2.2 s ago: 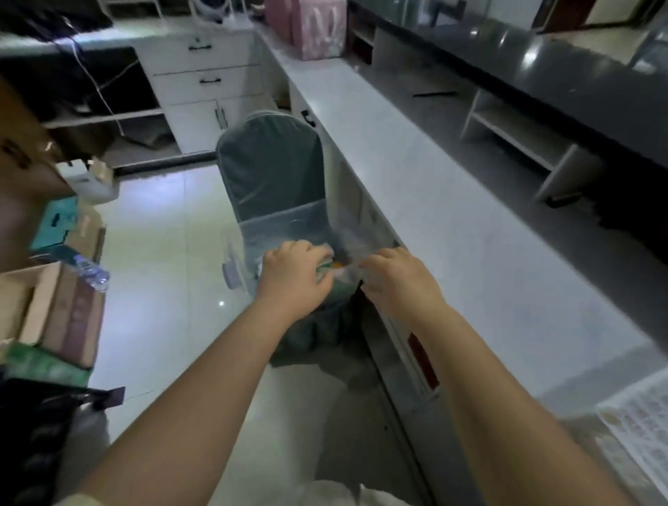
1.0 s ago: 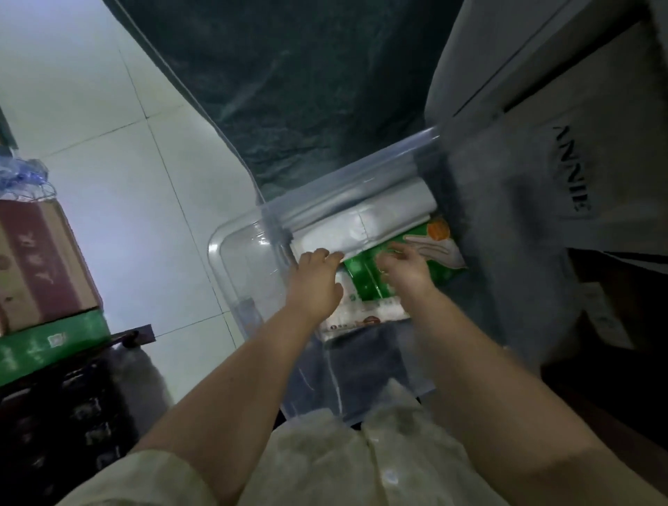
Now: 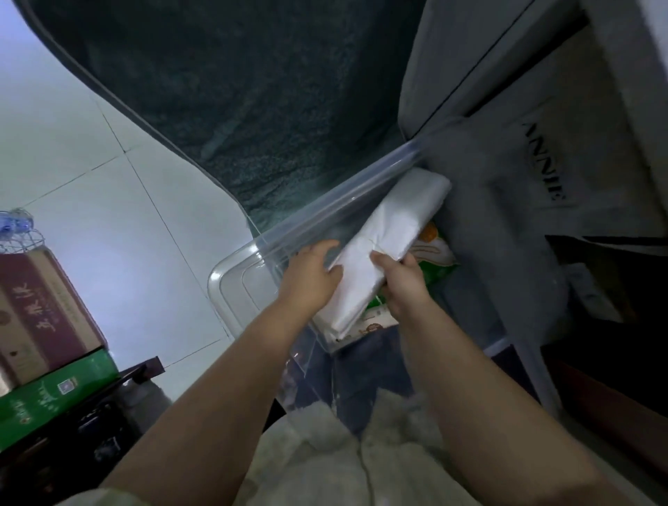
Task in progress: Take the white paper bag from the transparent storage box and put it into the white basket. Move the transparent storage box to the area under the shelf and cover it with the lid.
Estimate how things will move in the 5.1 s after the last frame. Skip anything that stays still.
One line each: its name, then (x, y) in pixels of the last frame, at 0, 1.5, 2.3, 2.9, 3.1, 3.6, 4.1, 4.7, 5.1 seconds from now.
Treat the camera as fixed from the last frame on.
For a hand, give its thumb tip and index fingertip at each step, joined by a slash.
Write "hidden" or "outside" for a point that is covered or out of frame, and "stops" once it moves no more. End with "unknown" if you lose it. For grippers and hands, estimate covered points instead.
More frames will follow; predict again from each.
white paper bag bundle: (380, 250) hidden outside outside stops
transparent storage box: (371, 280) (371, 280) (371, 280) (371, 280) (371, 280) (371, 280) (371, 280) (371, 280) (362, 298)

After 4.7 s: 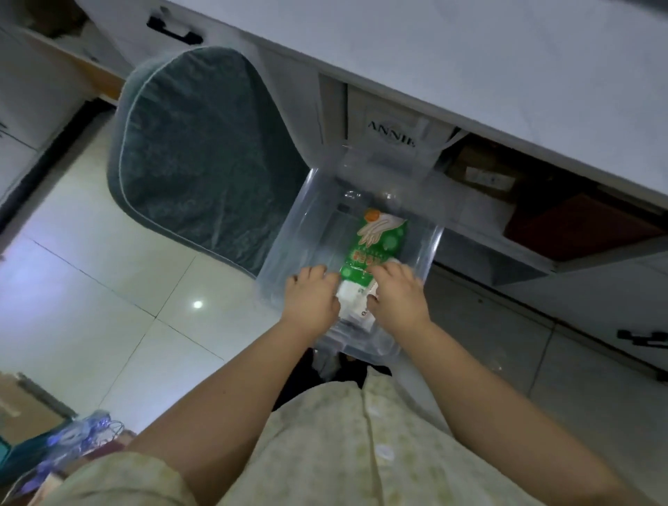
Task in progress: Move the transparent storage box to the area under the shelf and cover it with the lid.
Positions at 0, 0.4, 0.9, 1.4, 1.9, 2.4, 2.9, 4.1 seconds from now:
transparent storage box: (350, 256) (350, 266) (359, 270) (581, 423) outside hidden hidden outside
left hand: (333, 295)/(336, 272) (289, 244)/(298, 219) (285, 265)/(300, 229) (501, 372)/(538, 333) outside unknown
right hand: (372, 295)/(370, 269) (391, 305)/(416, 267) (392, 351)/(418, 327) outside outside unknown

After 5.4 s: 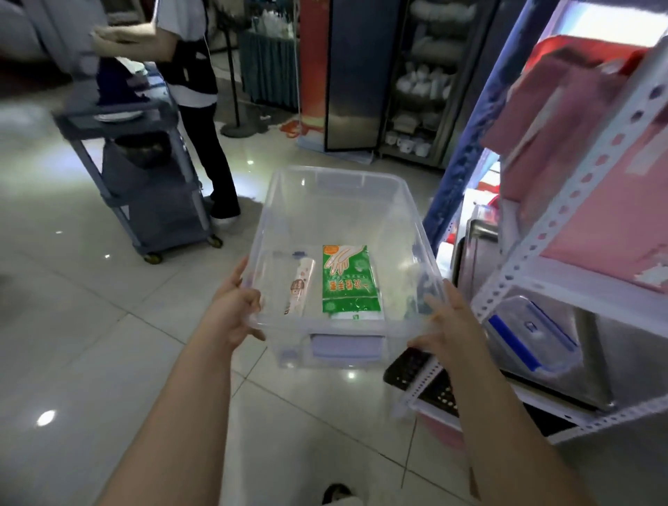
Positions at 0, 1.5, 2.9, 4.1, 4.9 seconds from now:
transparent storage box: (342, 261) (388, 164) (430, 238) (445, 242) (445, 242)
transparent plastic lid: hidden (433, 248) (433, 248) (433, 248) (436, 275)
left hand: (259, 310)/(255, 259) (351, 147)/(365, 142) (414, 208)/(426, 212) (431, 227)/(436, 232) (418, 259)/(443, 266)
right hand: (418, 308)/(431, 278) (393, 173)/(402, 168) (396, 242)/(412, 251) (392, 269)/(396, 269) (414, 291)/(416, 288)

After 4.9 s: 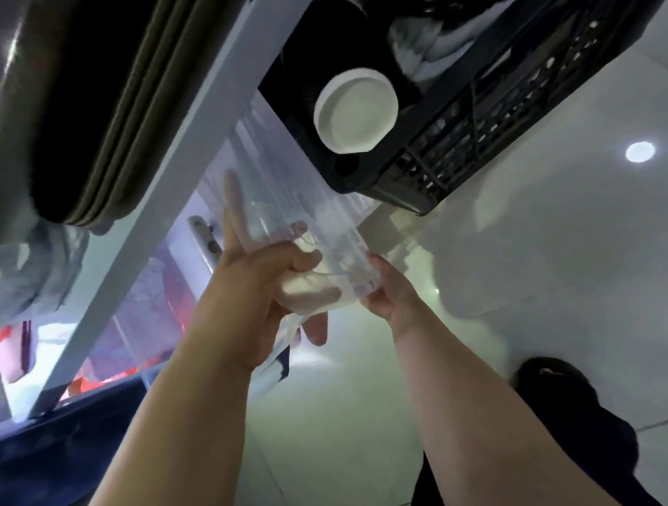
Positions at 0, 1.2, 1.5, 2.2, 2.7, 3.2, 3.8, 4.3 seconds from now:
transparent storage box: (183, 297) (183, 297) (183, 297) (183, 297) (183, 297) (183, 297) (218, 319) (230, 311)
transparent plastic lid: (294, 219) (274, 302) (257, 347) (184, 414) (131, 401) (159, 366) (159, 350) (179, 338)
left hand: (317, 266)/(252, 166) (214, 429)/(183, 364) (206, 497)/(177, 415) outside/(154, 456) (137, 474)/(108, 467) (143, 439)/(159, 421) (142, 418)/(161, 421) (234, 400)/(205, 369)
right hand: (361, 254)/(352, 262) (433, 347)/(439, 311) (444, 416)/(450, 362) (374, 498)/(402, 424) (258, 380)/(262, 322) (266, 346)/(278, 309) (255, 309)/(288, 303) (264, 363)/(211, 358)

